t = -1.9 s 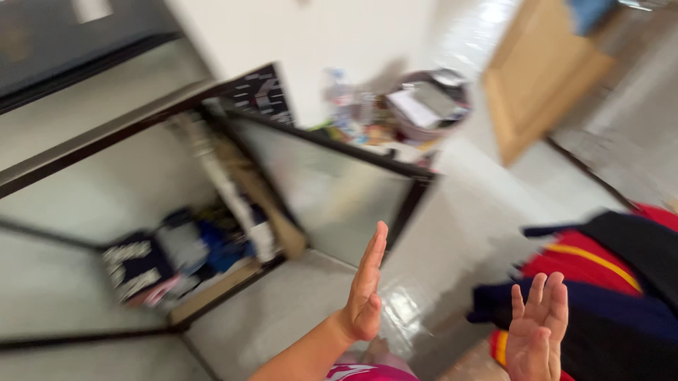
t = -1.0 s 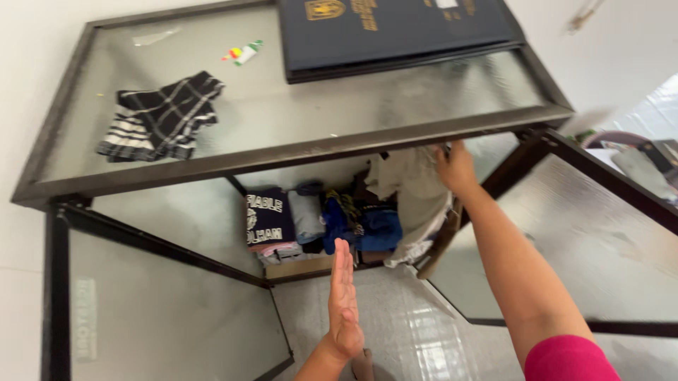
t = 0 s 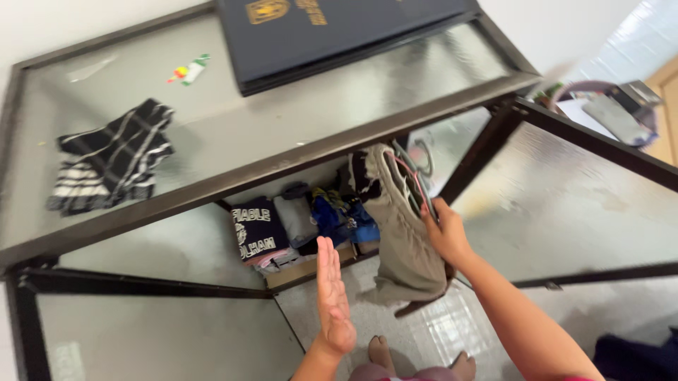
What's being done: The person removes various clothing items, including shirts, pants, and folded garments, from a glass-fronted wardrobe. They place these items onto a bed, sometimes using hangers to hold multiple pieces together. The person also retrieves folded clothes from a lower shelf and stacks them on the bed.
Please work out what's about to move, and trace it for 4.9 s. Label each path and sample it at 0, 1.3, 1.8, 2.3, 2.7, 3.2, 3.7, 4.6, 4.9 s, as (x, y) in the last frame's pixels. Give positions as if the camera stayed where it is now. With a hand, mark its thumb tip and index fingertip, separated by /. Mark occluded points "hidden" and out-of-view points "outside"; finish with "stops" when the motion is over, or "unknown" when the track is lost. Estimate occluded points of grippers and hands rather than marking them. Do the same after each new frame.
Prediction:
beige and brown shorts on hangers: (403, 231) outside outside outside outside outside outside hidden hidden
left hand: (331, 312)/(321, 244) (630, 375)/(630, 298) outside outside outside outside (592, 374)/(588, 298) outside/(236, 334) (256, 377)/(231, 319)
right hand: (424, 209)/(427, 207) outside outside outside outside outside outside (368, 335)/(357, 272) (369, 297)/(351, 245)

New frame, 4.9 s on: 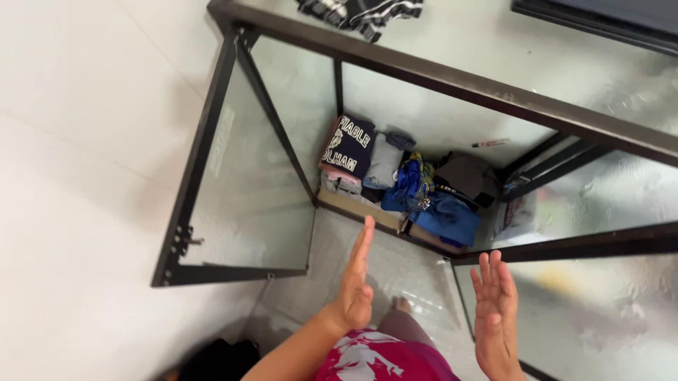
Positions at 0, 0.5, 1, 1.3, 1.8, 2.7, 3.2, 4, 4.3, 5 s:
folded clothes stack with navy lettered top: (347, 153) (347, 153) (347, 153) (347, 153) (347, 153) (352, 154) (353, 160) (368, 163) (364, 175) (391, 225)
left hand: (365, 287)/(366, 225) (380, 271)/(352, 225) (346, 277)/(322, 241) (331, 265)/(315, 237) (332, 225)/(327, 212) (322, 183)/(325, 180) (309, 198)/(326, 187) (314, 191)/(330, 179) (312, 195)/(328, 180) (313, 239)/(330, 223)
right hand: (496, 316)/(502, 261) (499, 242)/(485, 201) (423, 228)/(413, 196) (399, 221)/(396, 194) (375, 183)/(379, 166) (345, 146)/(357, 128) (354, 148)/(364, 129) (384, 157)/(384, 141) (379, 180)/(378, 158) (422, 229)/(418, 210)

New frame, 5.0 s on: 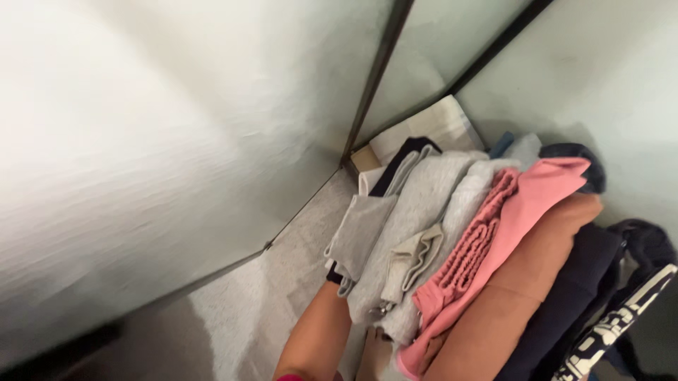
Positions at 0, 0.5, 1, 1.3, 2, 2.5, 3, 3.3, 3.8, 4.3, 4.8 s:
folded clothes stack with navy lettered top: (498, 270) (484, 344) outside outside outside outside outside outside outside outside outside
left hand: (356, 198)/(395, 198) (332, 314)/(387, 318) outside unknown
right hand: (533, 314)/(535, 280) outside/(561, 372) outside unknown

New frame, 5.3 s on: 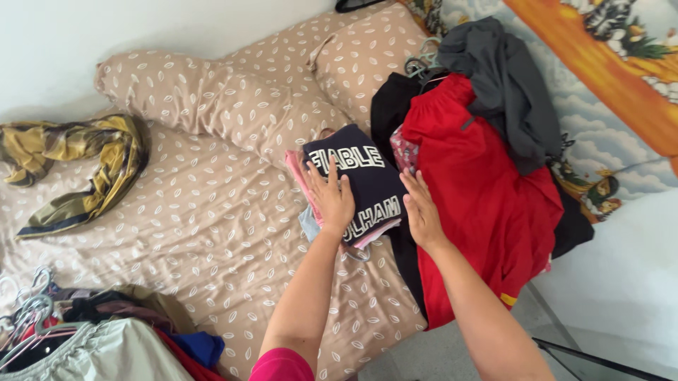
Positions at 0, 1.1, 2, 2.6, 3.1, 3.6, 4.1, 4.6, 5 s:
left hand: (345, 178)/(331, 157) outside outside outside outside outside outside outside outside
right hand: (406, 197)/(402, 176) outside outside outside outside outside outside outside outside

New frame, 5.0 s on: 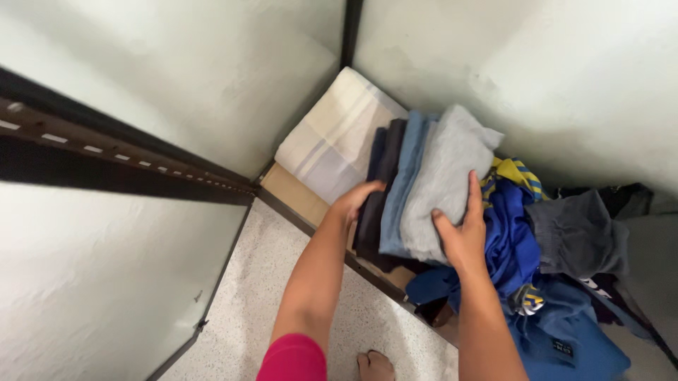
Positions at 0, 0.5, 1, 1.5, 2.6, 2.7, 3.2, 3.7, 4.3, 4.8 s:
folded clothes stack with light gray top: (434, 185) (413, 238) (403, 359) outside hidden hidden hidden hidden outside outside
left hand: (387, 187)/(391, 189) (365, 249)/(370, 227) (330, 369)/(349, 312) outside unknown
right hand: (435, 213)/(475, 172) (426, 296)/(455, 230) outside unknown

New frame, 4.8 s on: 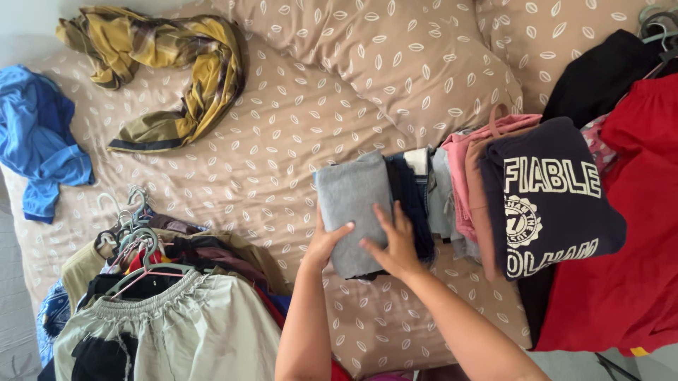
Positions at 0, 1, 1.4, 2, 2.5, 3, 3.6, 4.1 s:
folded clothes stack with light gray top: (362, 215) (371, 206) (358, 191) (358, 191) (358, 191) hidden hidden hidden
left hand: (343, 224)/(323, 199) (354, 204)/(333, 190) (369, 263)/(347, 224) outside outside outside outside outside
right hand: (366, 242)/(379, 207) (414, 206)/(415, 187) (452, 263)/(450, 230) outside outside outside outside outside

